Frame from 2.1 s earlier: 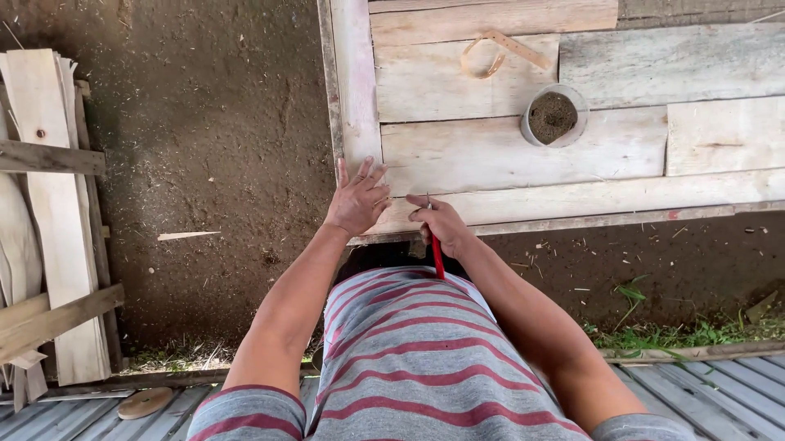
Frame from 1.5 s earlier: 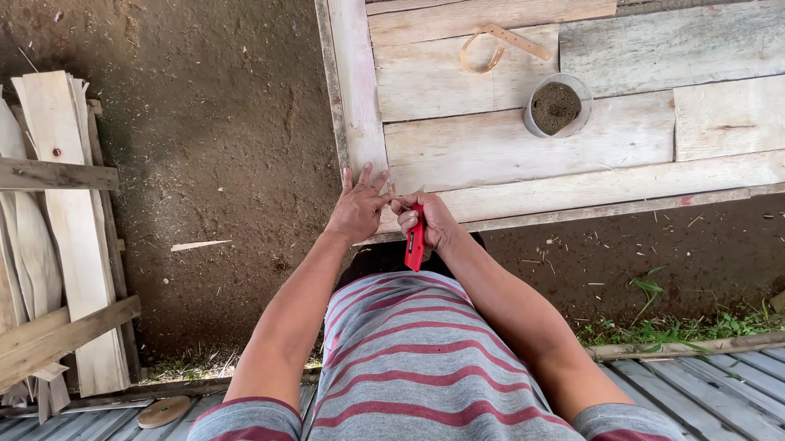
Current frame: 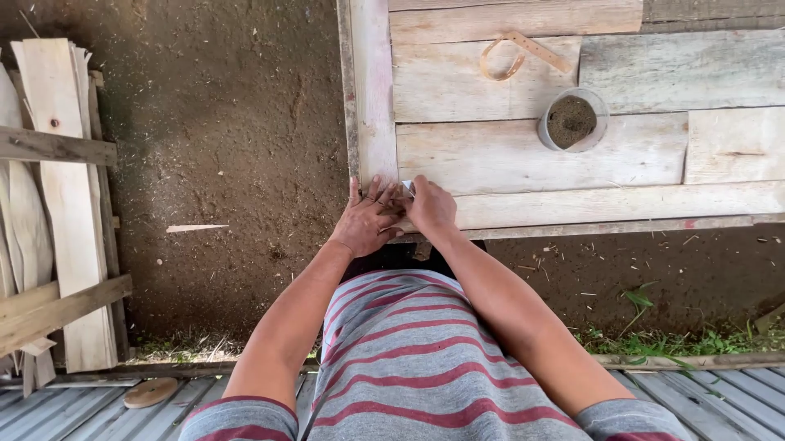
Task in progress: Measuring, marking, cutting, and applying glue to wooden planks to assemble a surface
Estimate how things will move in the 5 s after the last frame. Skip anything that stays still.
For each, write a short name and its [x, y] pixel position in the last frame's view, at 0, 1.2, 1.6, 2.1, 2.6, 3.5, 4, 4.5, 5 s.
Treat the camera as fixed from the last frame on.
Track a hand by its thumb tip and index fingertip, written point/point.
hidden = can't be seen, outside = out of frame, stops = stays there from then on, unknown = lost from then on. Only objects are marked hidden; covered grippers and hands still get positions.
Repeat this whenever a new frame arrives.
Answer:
clear plastic cup with brown filling: [573, 120] [568, 120] [623, 121] [722, 129] [773, 87] outside outside stops
red utility knife: [408, 189] [595, 180] [680, 185] [749, 224] [780, 183] outside outside [734, 129] [639, 118]
left hand: [403, 232]/[405, 214] [556, 129]/[524, 116] [608, 137]/[591, 121] [719, 140]/[686, 123] [777, 100]/[736, 86] outside/[776, 58] [741, 93]/[709, 89] [605, 96]/[595, 82] [551, 81]/[558, 67]
right hand: [402, 203]/[416, 196] [583, 178]/[593, 175] [671, 183]/[675, 169] [755, 186]/[763, 169] outside outside outside [715, 93]/[706, 86] [615, 80]/[607, 76]

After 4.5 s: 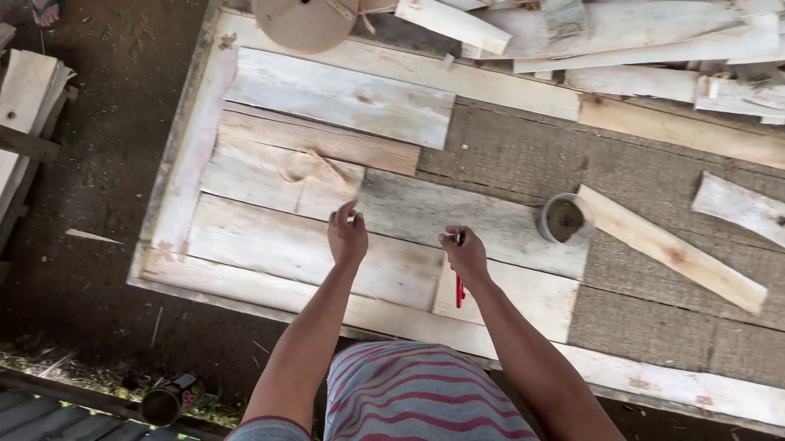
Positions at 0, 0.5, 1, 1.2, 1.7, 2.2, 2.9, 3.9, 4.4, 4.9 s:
red utility knife: [459, 274] [381, 242] [412, 259] [447, 280] [525, 321] [556, 313] [559, 294] [566, 297] [572, 331] [552, 348]
strip of perforated brown paper tape: [309, 164] [303, 167] [400, 201] [433, 234] [515, 283] [560, 267] [571, 256] [563, 263] [566, 289] [558, 307]
left hand: [358, 216]/[355, 203] [334, 193]/[344, 185] [410, 193]/[412, 193] [449, 215]/[450, 213] [543, 230]/[543, 233] [573, 197]/[572, 195] [562, 220]/[591, 208] [557, 243]/[565, 231] [553, 242]/[561, 230] [547, 240]/[556, 218]
right hand: [442, 239]/[448, 233] [363, 206]/[371, 202] [404, 213]/[409, 207] [440, 236]/[442, 233] [519, 278]/[518, 278] [558, 265]/[555, 267] [566, 250]/[562, 257] [562, 247]/[562, 260] [572, 281]/[569, 292] [561, 304]/[554, 314]

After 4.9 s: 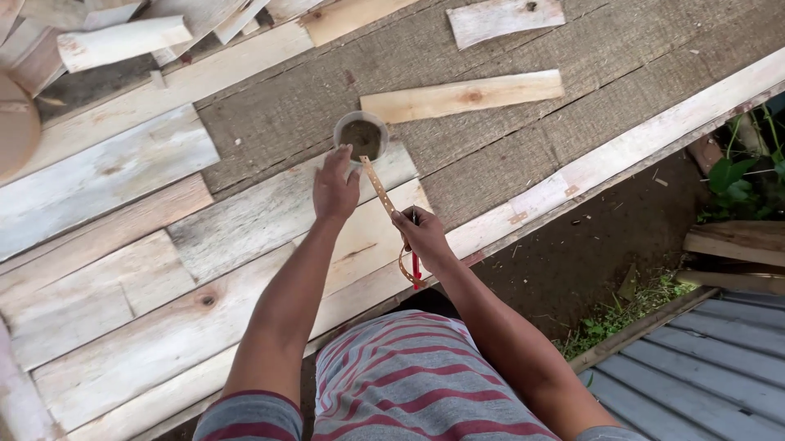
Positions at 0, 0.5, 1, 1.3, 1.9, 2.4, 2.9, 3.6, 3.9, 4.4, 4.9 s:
red utility knife: [415, 255] [352, 319] [337, 354] [338, 357] [338, 364] [336, 362] [337, 349] [337, 345] [335, 342] [403, 291] [435, 271]
strip of perforated brown paper tape: [395, 218] [333, 269] [321, 303] [319, 308] [321, 305] [320, 304] [321, 298] [318, 293] [317, 291] [400, 230] [427, 208]
left hand: [356, 168]/[348, 144] [299, 220]/[296, 216] [288, 246]/[287, 243] [286, 258]/[288, 254] [300, 266]/[293, 256] [296, 259]/[296, 252] [288, 261]/[297, 240] [281, 259]/[292, 238] [290, 260]/[293, 236] [323, 274]/[317, 238] [340, 258]/[339, 223]
right hand: [394, 214]/[398, 225] [329, 275]/[334, 284] [320, 309]/[323, 319] [320, 311]/[322, 322] [319, 311]/[323, 321] [319, 309]/[321, 321] [323, 301]/[326, 304] [318, 301]/[323, 303] [320, 295]/[323, 303] [398, 246]/[402, 252] [428, 226]/[429, 235]

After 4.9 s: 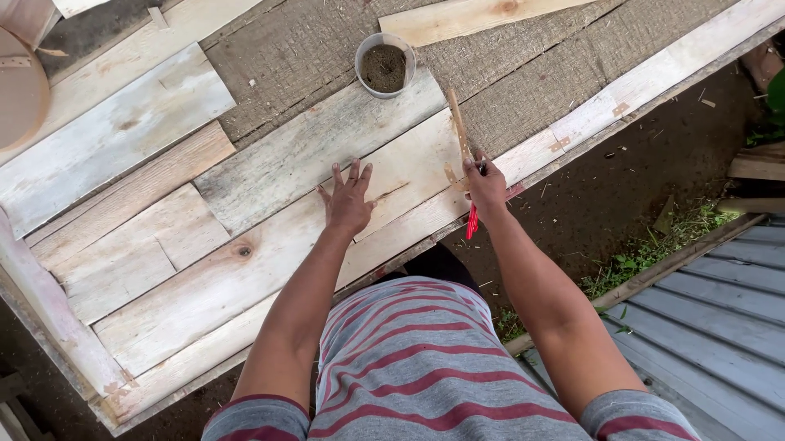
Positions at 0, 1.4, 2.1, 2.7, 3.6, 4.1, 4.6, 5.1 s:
red utility knife: [475, 208] [390, 234] [387, 312] [391, 313] stops
strip of perforated brown paper tape: [462, 142] [360, 185] [360, 253] [358, 257] [358, 256] [361, 255] [358, 259] [370, 274]
left hand: [373, 204]/[369, 167] [349, 161]/[360, 163] [340, 208]/[333, 199] [332, 212]/[332, 213] [336, 217]/[329, 219] [335, 216]/[329, 218] [342, 208]/[329, 190] [395, 234]/[390, 195]
right hand: [465, 162]/[466, 171] [364, 187]/[367, 196] [367, 268]/[370, 277] [370, 276]/[374, 282] [366, 280]/[374, 282] [369, 279]/[374, 283] [369, 280]/[374, 284] [375, 278]/[379, 287]

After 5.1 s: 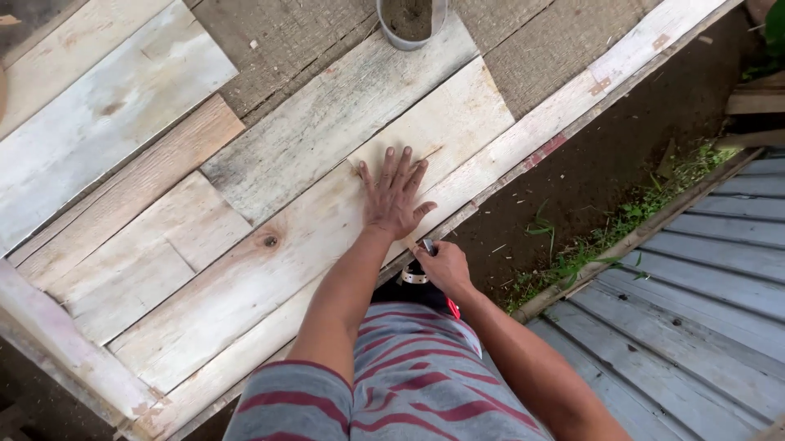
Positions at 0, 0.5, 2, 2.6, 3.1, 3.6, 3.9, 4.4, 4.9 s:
red utility knife: [444, 287] [443, 289] [455, 277] [460, 264] [458, 262] [459, 262] [455, 262] [442, 237] [462, 216]
left hand: [436, 203]/[425, 160] [419, 186]/[400, 148] [396, 248]/[398, 227] [403, 237]/[400, 235] stops
right hand: [417, 253]/[421, 262] [414, 254]/[420, 265] [416, 258]/[422, 264] [421, 251]/[422, 253] [411, 252]/[425, 250] [411, 253]/[429, 248] [408, 252]/[429, 253] [441, 248]/[450, 242] [414, 232]/[417, 228]

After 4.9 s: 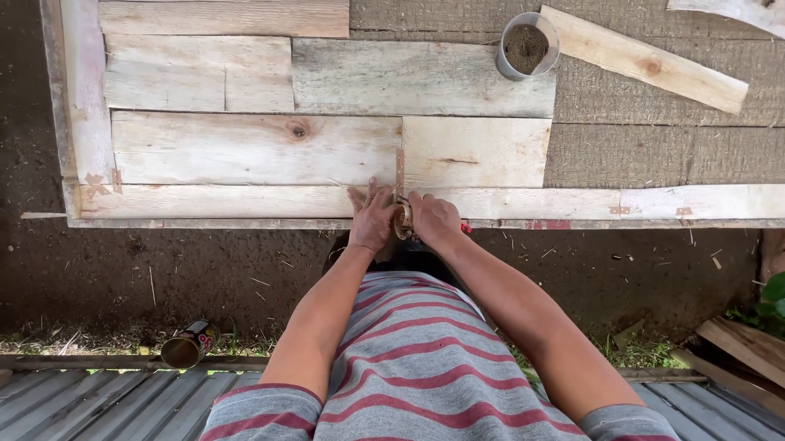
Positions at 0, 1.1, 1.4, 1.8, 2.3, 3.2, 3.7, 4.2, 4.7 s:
red utility knife: [456, 224] [414, 181] [419, 174] [416, 173] [423, 170] [417, 150] stops
strip of perforated brown paper tape: [401, 213] [393, 221] [392, 218] [390, 213] [381, 207] [381, 221] stops
left hand: [397, 211]/[400, 207] [395, 218]/[396, 211] [392, 216]/[391, 208] [380, 221]/[386, 212] [366, 216]/[378, 196] [364, 219]/[372, 211] stops
right hand: [412, 209]/[417, 208] [407, 194]/[419, 193] [402, 188]/[421, 190] [397, 184]/[417, 186] [406, 171]/[412, 171] [399, 136]/[408, 140] [395, 136]/[411, 139] [395, 142]/[408, 144] [392, 139]/[411, 138]

